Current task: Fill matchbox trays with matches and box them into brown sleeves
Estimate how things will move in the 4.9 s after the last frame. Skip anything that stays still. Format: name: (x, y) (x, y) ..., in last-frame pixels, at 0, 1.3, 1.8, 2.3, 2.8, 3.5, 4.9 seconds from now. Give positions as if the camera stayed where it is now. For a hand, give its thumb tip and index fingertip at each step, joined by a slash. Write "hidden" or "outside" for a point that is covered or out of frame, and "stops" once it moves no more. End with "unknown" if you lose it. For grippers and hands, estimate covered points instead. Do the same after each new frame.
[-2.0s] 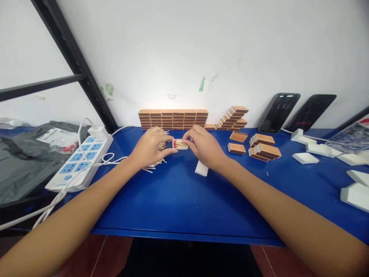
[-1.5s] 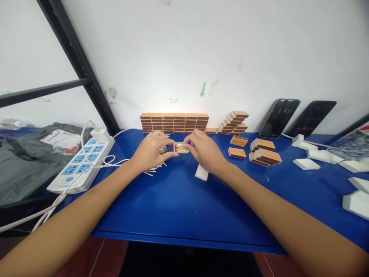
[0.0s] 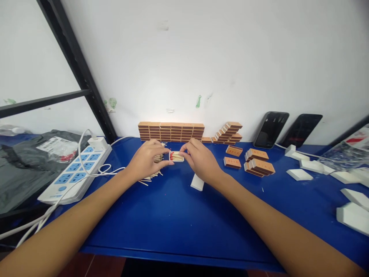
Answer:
white tray filled with matches: (177, 156) (177, 157) (168, 146) (169, 147) (168, 147) (171, 151) (169, 147)
red-tipped match: hidden hidden (143, 181) (144, 182) (143, 184) (174, 151) hidden
left hand: (175, 164)/(173, 152) (175, 165)/(174, 153) (167, 153)/(163, 144) (167, 153)/(163, 144) (167, 153)/(163, 144) (169, 158)/(166, 148) (168, 153)/(164, 145)
right hand: (182, 152)/(182, 153) (181, 156)/(182, 156) (148, 183)/(150, 179) (148, 185)/(147, 182) (149, 185)/(151, 186) (181, 149)/(182, 152) (149, 187)/(145, 185)

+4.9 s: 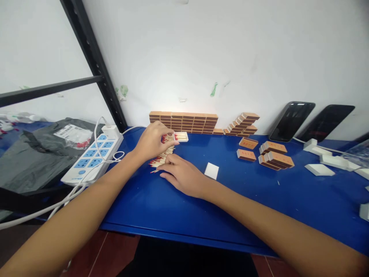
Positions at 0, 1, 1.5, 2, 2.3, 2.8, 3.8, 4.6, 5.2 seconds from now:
white tray filled with matches: (181, 137) (182, 139) (185, 143) (187, 143) (187, 142) (188, 144) (188, 144) (190, 148) (179, 134)
red-tipped match: (156, 172) (176, 160) (188, 142) (188, 142) (188, 142) (189, 143) (188, 143) hidden hidden
left hand: (179, 143)/(175, 135) (180, 146)/(176, 137) (183, 150)/(180, 139) (184, 151)/(182, 140) (184, 151)/(182, 140) (186, 153)/(184, 141) (186, 153)/(183, 141) (189, 156)/(186, 146) (180, 141)/(173, 135)
right hand: (161, 175)/(157, 173) (180, 158)/(181, 160) (195, 141)/(195, 142) (194, 141)/(194, 143) (195, 142)/(194, 143) (194, 142)/(194, 144) (194, 143)/(194, 145) (190, 145)/(191, 147) (161, 175)/(156, 167)

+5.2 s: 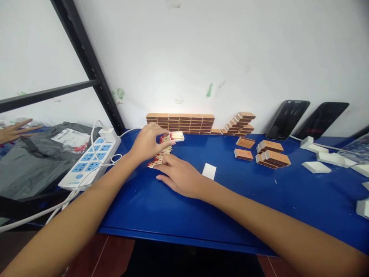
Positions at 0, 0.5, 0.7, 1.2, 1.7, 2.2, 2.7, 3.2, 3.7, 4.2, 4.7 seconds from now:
white tray filled with matches: (176, 136) (177, 137) (177, 137) (177, 137) (178, 139) (184, 145) (178, 139) stops
red-tipped match: hidden hidden hidden (154, 173) (163, 168) (185, 143) hidden hidden hidden hidden hidden
left hand: (177, 143)/(170, 137) (177, 143)/(171, 135) (176, 143)/(171, 135) (177, 143)/(172, 136) (176, 145)/(172, 138) (183, 153)/(180, 144) (177, 145)/(173, 137) (176, 143)/(172, 137) stops
right hand: (159, 177)/(154, 170) (159, 176)/(156, 172) (158, 175)/(157, 170) (159, 175)/(159, 174) (168, 166)/(169, 168) (188, 145)/(188, 146) (163, 171)/(161, 168) (164, 170)/(165, 174) (152, 182)/(149, 174) (156, 177)/(159, 176) (161, 173)/(161, 177)

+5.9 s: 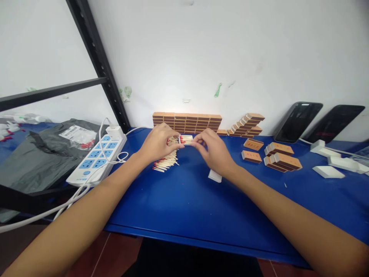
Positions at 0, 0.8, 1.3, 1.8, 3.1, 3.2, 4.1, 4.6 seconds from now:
white tray filled with matches: (186, 139) (192, 154) (193, 157) (195, 155) (198, 151) (199, 151) (200, 153) (202, 152)
brown matchbox sleeve: (254, 145) (254, 145) (254, 145) (253, 143) (213, 150) stops
empty white matchbox tray: (215, 175) (215, 175) (228, 168) (236, 164) stops
left hand: (184, 147)/(180, 138) (191, 159)/(187, 150) (194, 164)/(191, 154) (196, 163)/(192, 153) (197, 162)/(195, 149) (197, 162)/(195, 149) (197, 163)/(197, 150) (200, 163)/(202, 146)
right hand: (193, 143)/(193, 145) (207, 152)/(208, 154) (229, 174)/(223, 169) (249, 143)/(256, 143) (212, 144)/(207, 147) stops

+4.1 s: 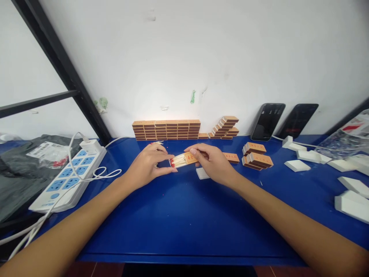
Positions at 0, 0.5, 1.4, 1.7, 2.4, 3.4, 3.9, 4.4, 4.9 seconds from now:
brown matchbox sleeve: (192, 157) (192, 157) (184, 166) (181, 173) (184, 163) (257, 143) (255, 142) (243, 138) (194, 149)
brown matchbox: (255, 147) (255, 147) (255, 147) (255, 147) (255, 147) (255, 147) (251, 147) (240, 142) (193, 153)
brown matchbox: (247, 152) (247, 152) (247, 152) (247, 152) (247, 152) (247, 152) (248, 151) (240, 146) (193, 158)
left hand: (176, 172)/(176, 158) (178, 171)/(179, 153) (185, 180)/(189, 149) (185, 189)/(189, 154) (179, 171)/(181, 151) (179, 170)/(183, 156) (178, 170)/(181, 164) (178, 170)/(181, 165) (176, 167)/(179, 159)
right hand: (190, 149)/(185, 152) (188, 149)/(184, 154) (184, 154)/(177, 160) (179, 163)/(173, 166) (187, 172)/(183, 162) (258, 150)/(252, 141) (252, 152)/(253, 150) (238, 151)/(241, 148) (194, 164)/(190, 150)

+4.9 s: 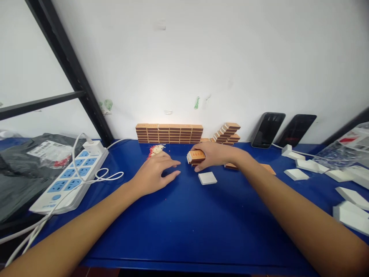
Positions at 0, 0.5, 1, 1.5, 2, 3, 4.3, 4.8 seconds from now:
brown matchbox sleeve: (197, 154) (196, 155) (196, 155) (198, 152) (212, 128) (207, 133) stops
brown matchbox: (195, 158) (195, 159) (195, 159) (197, 157) (211, 133) (207, 137) stops
right hand: (196, 169)/(192, 155) (210, 146)/(203, 145) (206, 152)/(197, 145) (194, 164)/(197, 157) (210, 136)/(213, 133) (207, 140)/(211, 131) (209, 147)/(216, 145) (231, 168)/(231, 160)

